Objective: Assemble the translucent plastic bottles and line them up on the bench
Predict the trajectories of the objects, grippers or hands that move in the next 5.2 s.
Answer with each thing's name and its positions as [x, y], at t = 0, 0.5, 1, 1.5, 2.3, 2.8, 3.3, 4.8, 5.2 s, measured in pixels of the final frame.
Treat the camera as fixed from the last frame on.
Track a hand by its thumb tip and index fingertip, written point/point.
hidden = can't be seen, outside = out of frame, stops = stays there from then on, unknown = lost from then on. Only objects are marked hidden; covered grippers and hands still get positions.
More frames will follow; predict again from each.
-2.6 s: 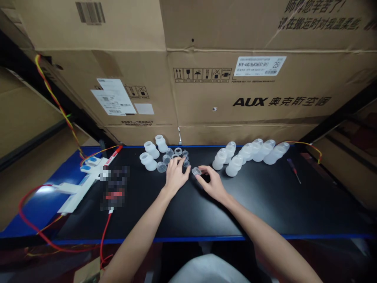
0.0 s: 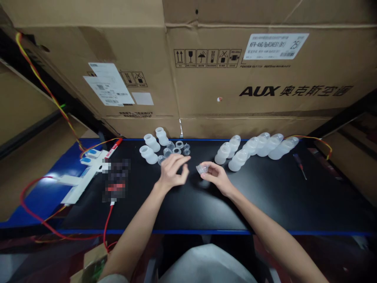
translucent plastic bottle: [148, 155] [143, 153] [183, 162] [191, 168] [198, 174] [195, 170] [192, 167] [205, 168] [217, 166]
translucent screw ring: [203, 169] [206, 163] [202, 165] [202, 167] [205, 174] [203, 170] [200, 167] [213, 170] [220, 163]
clear silicone nipple: [200, 168] [205, 163] [206, 165] [207, 168] [207, 169] [207, 170] [204, 167] [217, 172] [221, 163]
left hand: [185, 165]/[187, 158] [150, 147]/[140, 142] [189, 163]/[188, 156] [197, 170]/[199, 163] [203, 177]/[205, 163] [201, 173]/[202, 162] [198, 171]/[197, 159] [208, 175]/[207, 159] [168, 154]/[165, 149]
right hand: [201, 175]/[200, 166] [204, 168]/[206, 159] [201, 174]/[204, 166] [202, 174]/[207, 166] [203, 170]/[210, 179] [203, 172]/[204, 169] [205, 173]/[201, 165] [209, 167]/[213, 164] [215, 165]/[228, 153]

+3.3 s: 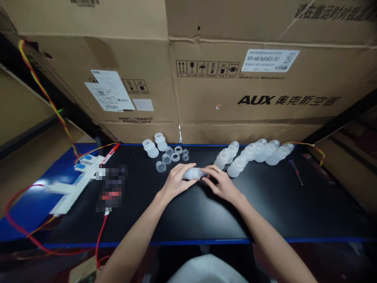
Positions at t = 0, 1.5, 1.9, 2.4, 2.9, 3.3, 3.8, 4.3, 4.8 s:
translucent plastic bottle: [191, 174] [204, 176] [217, 174] [207, 180] [207, 182] [206, 181] [206, 180] [207, 173] [211, 167]
translucent screw ring: [199, 174] [211, 178] [220, 171] [201, 178] [200, 178] [200, 178] [202, 178] [208, 170] [213, 163]
translucent screw ring: [176, 157] [176, 157] [176, 157] [176, 157] [176, 157] [176, 157] [176, 157] [182, 163] [188, 169]
clear silicone nipple: [203, 174] [216, 179] [220, 169] [195, 174] hidden hidden hidden hidden hidden
clear dome cap: [161, 167] [161, 167] [159, 165] [180, 167] [194, 176] [194, 176] [199, 176] [208, 168] [214, 161]
left hand: [197, 178]/[196, 165] [208, 182]/[206, 166] [167, 160]/[163, 155] [179, 170]/[178, 162] [197, 182]/[197, 172] [198, 184]/[197, 173] [204, 185]/[202, 178] [185, 165]/[184, 159] [191, 171]/[190, 172]
right hand: [204, 179]/[200, 172] [208, 174]/[212, 170] [214, 171]/[227, 159] [197, 185]/[203, 164] [194, 193]/[202, 166] [192, 194]/[199, 164] [193, 186]/[198, 166] [205, 174]/[210, 163] [211, 168]/[218, 156]

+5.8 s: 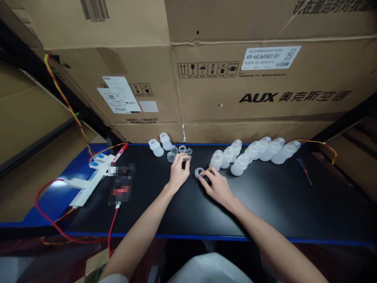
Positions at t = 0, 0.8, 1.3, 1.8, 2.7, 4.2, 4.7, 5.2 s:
translucent plastic bottle: [156, 148] [156, 148] [156, 148] [156, 148] [188, 167] [203, 174] [206, 183] [206, 180]
translucent screw ring: [199, 172] [201, 175] [201, 183] [205, 173] [208, 168] [203, 169] [209, 179] [210, 176]
clear silicone nipple: [187, 158] [197, 173] [200, 184] [204, 170] [212, 169] [203, 168] [210, 178] [211, 176]
left hand: [189, 161]/[190, 159] [203, 176]/[199, 175] [206, 181]/[203, 176] [179, 159]/[177, 154] [188, 170]/[189, 163] [207, 182]/[205, 168] [208, 193]/[210, 178] [209, 190]/[209, 174]
right hand: [201, 178]/[200, 176] [202, 179]/[200, 171] [200, 189]/[196, 182] [203, 178]/[202, 170] [206, 175]/[206, 163] [211, 174]/[214, 160] [204, 183]/[209, 162] [204, 182]/[208, 173]

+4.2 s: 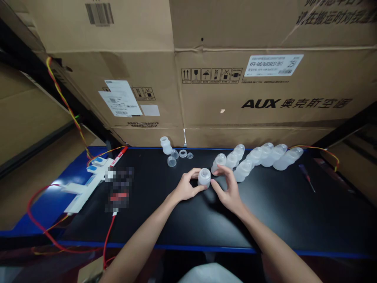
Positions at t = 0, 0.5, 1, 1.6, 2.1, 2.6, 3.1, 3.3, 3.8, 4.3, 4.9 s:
translucent plastic bottle: [204, 178] [208, 189] [207, 186] [205, 188] [208, 182] [208, 186] [208, 180] [207, 181] [209, 189] [199, 174] [206, 165]
translucent screw ring: [204, 174] [211, 186] [212, 183] [209, 180] [213, 176] [208, 182] [198, 173] [198, 175] [199, 178] [194, 168] [207, 161]
clear silicone nipple: [204, 172] [212, 183] [213, 181] [210, 178] [214, 175] [208, 179] [194, 168] hidden hidden hidden hidden
clear dome cap: [171, 161] [171, 161] [171, 161] [171, 161] [171, 161] [169, 160] [193, 169] [194, 171] [195, 174] [192, 165] [207, 158]
left hand: [208, 187]/[206, 172] [210, 199]/[211, 183] [210, 196]/[210, 179] [208, 195]/[210, 180] [208, 189]/[209, 173] [172, 157]/[169, 156] [190, 167]/[190, 162] [193, 171]/[192, 164] [194, 175]/[199, 168] [203, 177]/[200, 174] [208, 172]/[205, 164]
right hand: [213, 179]/[216, 164] [206, 189]/[211, 167] [206, 188]/[209, 178] [208, 186]/[215, 162] [208, 183]/[216, 164] [201, 194]/[203, 174] [202, 187]/[204, 175] [203, 187]/[204, 176] [207, 186]/[206, 194] [206, 179]/[205, 176] [202, 192]/[204, 196]

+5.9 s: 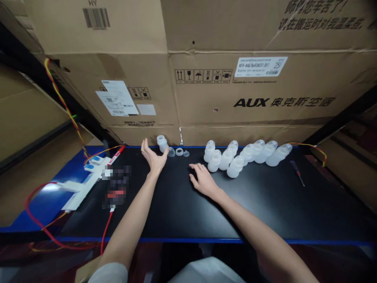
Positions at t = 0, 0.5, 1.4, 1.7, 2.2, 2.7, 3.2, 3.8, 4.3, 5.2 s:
translucent plastic bottle: [163, 144] [163, 144] [163, 144] [163, 144] [163, 144] [163, 144] [163, 144] [162, 150] [186, 171] [191, 172]
translucent screw ring: [179, 152] [178, 156] [194, 170] [196, 169] [192, 179] [193, 181] [195, 173] [194, 175] [198, 168] [201, 168]
clear silicone nipple: [186, 153] [188, 158] [191, 169] [187, 168] [190, 176] [192, 180] [194, 171] [194, 174] [204, 169] [206, 167]
left hand: [167, 149]/[148, 140] [172, 155]/[173, 153] [194, 172]/[195, 167] [190, 170]/[188, 167] [195, 182]/[199, 170] [200, 181]/[202, 173] [168, 151]/[166, 144] [171, 156]/[164, 150] [180, 164]/[187, 166] [185, 179]/[187, 170]
right hand: [192, 175]/[189, 167] [180, 160]/[179, 158] [197, 174]/[194, 176] [197, 175]/[198, 170] [189, 185]/[188, 176] [190, 185]/[188, 179] [191, 179]/[192, 171] [191, 180]/[193, 168] [198, 174]/[200, 163] [206, 181]/[211, 188]

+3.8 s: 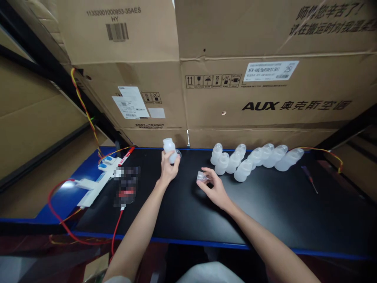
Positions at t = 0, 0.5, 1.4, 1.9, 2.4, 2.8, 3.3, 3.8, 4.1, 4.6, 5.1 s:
translucent plastic bottle: [170, 151] [193, 171] [199, 173] [200, 179] [203, 179] [204, 181] [210, 177] [209, 177] [206, 178] [208, 185] [207, 186]
translucent screw ring: [201, 176] [207, 169] [210, 169] [206, 175] [211, 179] [207, 180] [205, 172] [203, 172] [200, 173] [202, 176] [203, 172]
clear silicone nipple: [202, 175] [212, 171] [215, 169] [215, 174] [216, 180] [208, 180] [204, 170] [200, 169] hidden hidden hidden
clear dome cap: [178, 154] [178, 154] [178, 154] [178, 154] [178, 154] [178, 154] [178, 156] [195, 162] [197, 170] [199, 173] [202, 168]
left hand: [179, 156]/[172, 150] [188, 164]/[195, 167] [192, 179]/[195, 171] [202, 191]/[206, 173] [201, 175]/[207, 170] [210, 183]/[209, 168] [182, 156]/[182, 148] [194, 166]/[194, 155] [200, 178]/[200, 165] [203, 184]/[204, 171] [203, 181]/[206, 163]
right hand: [198, 181]/[201, 169] [206, 176]/[207, 165] [214, 182]/[219, 190] [208, 179]/[210, 162] [210, 175]/[213, 179] [203, 185]/[206, 173] [205, 178]/[206, 165] [204, 178]/[206, 169] [202, 182]/[209, 167] [200, 184]/[208, 164] [205, 173]/[205, 165]

